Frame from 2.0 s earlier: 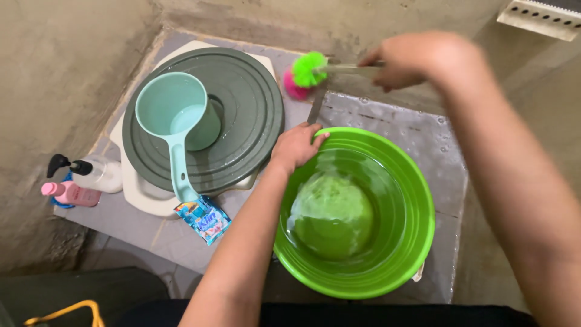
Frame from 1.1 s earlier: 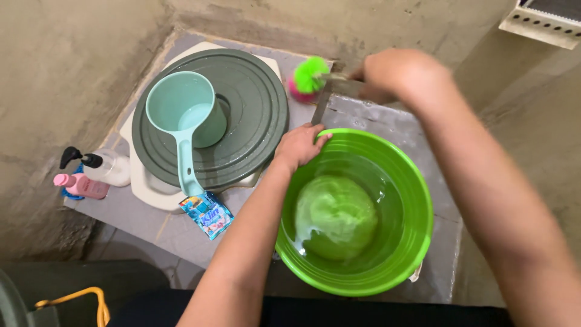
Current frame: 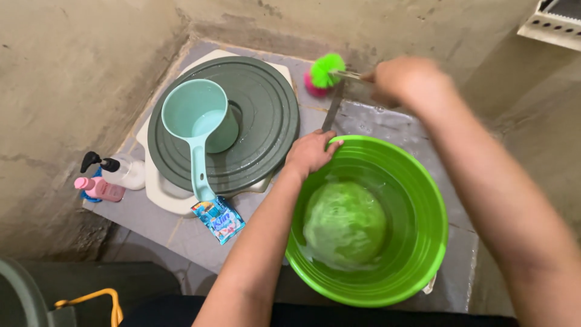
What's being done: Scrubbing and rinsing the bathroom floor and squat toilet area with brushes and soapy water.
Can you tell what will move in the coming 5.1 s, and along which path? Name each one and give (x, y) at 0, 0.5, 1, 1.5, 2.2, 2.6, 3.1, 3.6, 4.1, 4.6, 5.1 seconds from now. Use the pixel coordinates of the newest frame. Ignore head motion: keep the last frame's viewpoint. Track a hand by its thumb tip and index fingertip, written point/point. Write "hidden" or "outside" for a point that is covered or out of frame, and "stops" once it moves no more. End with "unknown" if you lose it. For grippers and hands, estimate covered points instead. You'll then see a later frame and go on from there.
pink and green toilet brush: (341, 74) (345, 83) (324, 72) (321, 76) (374, 78) (382, 80) (378, 79) (376, 70) (338, 80) (349, 75) (276, 55)
right hand: (383, 97)/(364, 79) (389, 106)/(362, 89) (363, 109)/(342, 86) (352, 114)/(337, 90) (422, 115)/(417, 93) (432, 117)/(425, 101) (426, 115)/(423, 103) (427, 97)/(428, 84) (384, 124)/(371, 101) (401, 99)/(390, 80) (305, 83)/(303, 64)

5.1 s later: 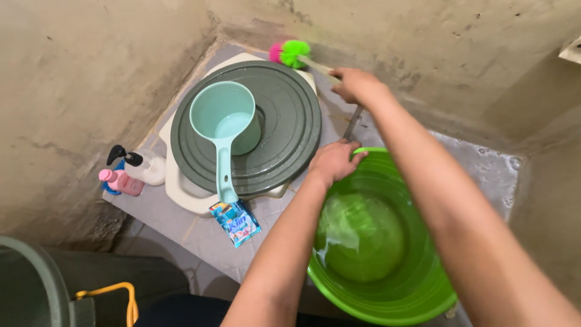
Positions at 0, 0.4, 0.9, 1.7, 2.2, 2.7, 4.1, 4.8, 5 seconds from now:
pink and green toilet brush: (307, 62) (358, 82) (370, 93) (400, 98) (401, 131) (460, 167) (485, 213) (471, 214) (434, 200)
right hand: (333, 91)/(332, 72) (397, 118)/(396, 104) (412, 136)/(410, 114) (453, 138)/(444, 116) (428, 168)/(429, 152) (492, 208)/(492, 194) (466, 262)/(458, 285) (469, 273)/(459, 298) (452, 267)/(452, 291)

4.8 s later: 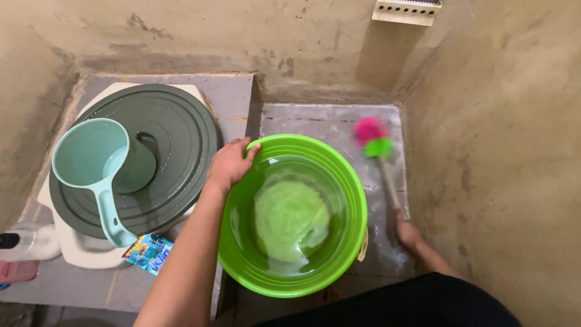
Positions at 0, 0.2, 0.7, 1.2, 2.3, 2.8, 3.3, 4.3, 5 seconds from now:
pink and green toilet brush: (382, 162) (351, 160) (336, 147) (304, 130) (292, 129) (291, 125) (393, 147) hidden (336, 140)
right hand: (395, 211)/(397, 234) (381, 212)/(390, 231) (371, 179)/(385, 193) (345, 141)/(364, 144) (342, 145)/(323, 130) (338, 156)/(325, 139) (402, 193)/(409, 177) (373, 216)/(374, 199) (373, 208)/(375, 187)

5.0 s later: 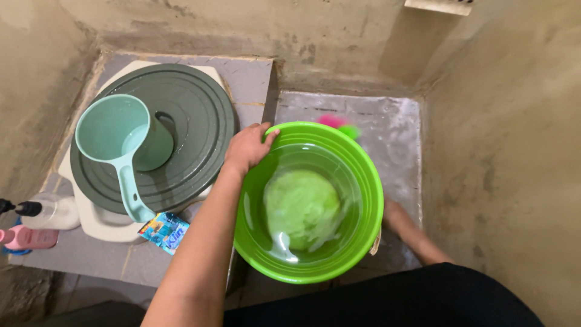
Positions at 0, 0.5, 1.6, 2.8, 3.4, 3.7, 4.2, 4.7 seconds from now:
pink and green toilet brush: (350, 134) hidden (357, 146) (317, 108) (289, 89) (286, 84) (290, 79) (242, 68)
right hand: (384, 204)/(387, 184) (373, 199)/(371, 191) (384, 224)/(390, 214) (357, 127)/(367, 125) (322, 102)/(320, 99) (328, 93)/(314, 77) (342, 86)/(329, 69) (286, 100)/(271, 84)

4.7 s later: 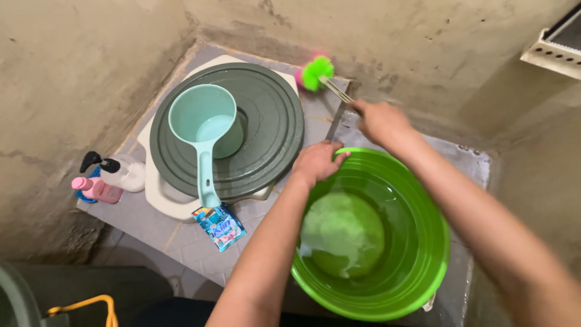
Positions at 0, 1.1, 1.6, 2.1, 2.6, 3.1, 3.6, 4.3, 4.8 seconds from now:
pink and green toilet brush: (329, 84) (364, 103) (338, 84) (321, 74) (339, 76) (301, 63) (355, 83) (379, 130) (364, 139)
right hand: (364, 125)/(351, 106) (410, 153)/(399, 129) (373, 121)/(369, 100) (346, 102)/(342, 95) (378, 106)/(373, 106) (333, 88)/(332, 88) (397, 115)/(400, 131) (406, 161)/(403, 146) (412, 193)/(407, 181)

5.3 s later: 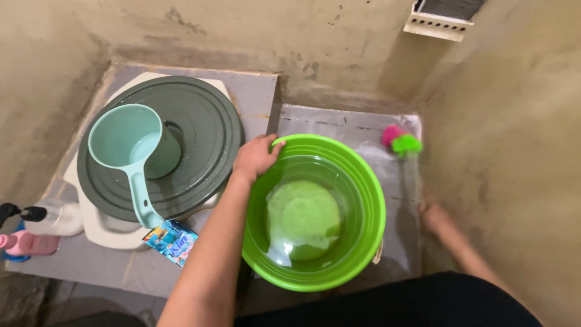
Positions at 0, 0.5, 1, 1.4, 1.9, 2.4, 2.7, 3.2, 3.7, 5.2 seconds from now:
pink and green toilet brush: (411, 155) (378, 146) (346, 136) (388, 152) (405, 176) (366, 171) (397, 170) (307, 138) (313, 113) (252, 102)
left hand: (283, 143)/(277, 140) (280, 144)/(273, 140) (279, 145)/(272, 141) (280, 145)/(273, 138) (281, 148)/(274, 144) (280, 145)/(272, 140) (280, 147)/(273, 141) (280, 146)/(274, 143) (281, 144)/(275, 141) (249, 129)/(262, 131)
right hand: (416, 203)/(423, 187) (377, 214)/(379, 199) (372, 174)/(371, 158) (395, 197)/(401, 181) (394, 230)/(409, 213) (379, 253)/(385, 229) (391, 228)/(403, 209) (374, 183)/(364, 164) (340, 135)/(334, 118) (267, 136)/(269, 105)

